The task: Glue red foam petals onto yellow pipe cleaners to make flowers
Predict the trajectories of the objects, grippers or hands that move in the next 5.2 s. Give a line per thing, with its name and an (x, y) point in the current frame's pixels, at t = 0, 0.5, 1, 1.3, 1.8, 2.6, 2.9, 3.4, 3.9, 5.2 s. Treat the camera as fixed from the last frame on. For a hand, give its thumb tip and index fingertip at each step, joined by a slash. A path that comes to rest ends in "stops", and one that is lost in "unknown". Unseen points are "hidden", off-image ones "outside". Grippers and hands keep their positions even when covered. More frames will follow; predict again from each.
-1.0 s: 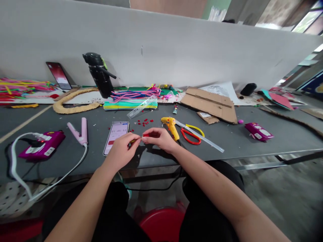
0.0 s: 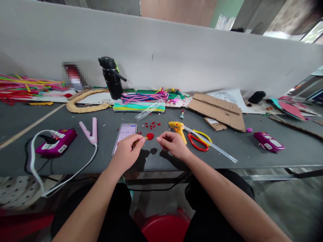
red foam flower on yellow pipe cleaner: (149, 136) (155, 129) (155, 122) (154, 123) (160, 128) (148, 129) (149, 131) stops
yellow hot glue gun: (179, 129) (179, 129) (179, 129) (179, 129) (179, 129) (176, 125) (173, 130) (170, 132) (168, 132) (167, 132)
left hand: (136, 142)/(137, 146) (143, 135)/(145, 139) (147, 131)/(151, 137) (146, 134)/(146, 138) (146, 134)/(144, 139) (142, 125)/(138, 131) (142, 123)/(138, 131) (145, 125)/(141, 131) stops
right hand: (149, 141)/(152, 145) (152, 141)/(156, 152) (153, 138)/(149, 136) (155, 148)/(162, 157) (177, 139)/(184, 141) (162, 134)/(165, 137) (159, 138)/(163, 142) (157, 141)/(161, 145) stops

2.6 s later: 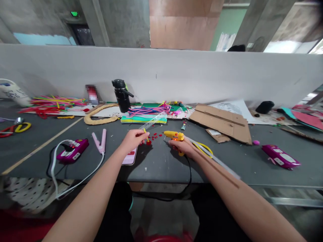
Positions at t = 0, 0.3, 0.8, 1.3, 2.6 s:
yellow hot glue gun: (175, 136) (172, 141) (169, 143) stops
right hand: (161, 145)/(164, 148) (158, 150)/(162, 153) (156, 152)/(161, 156) stops

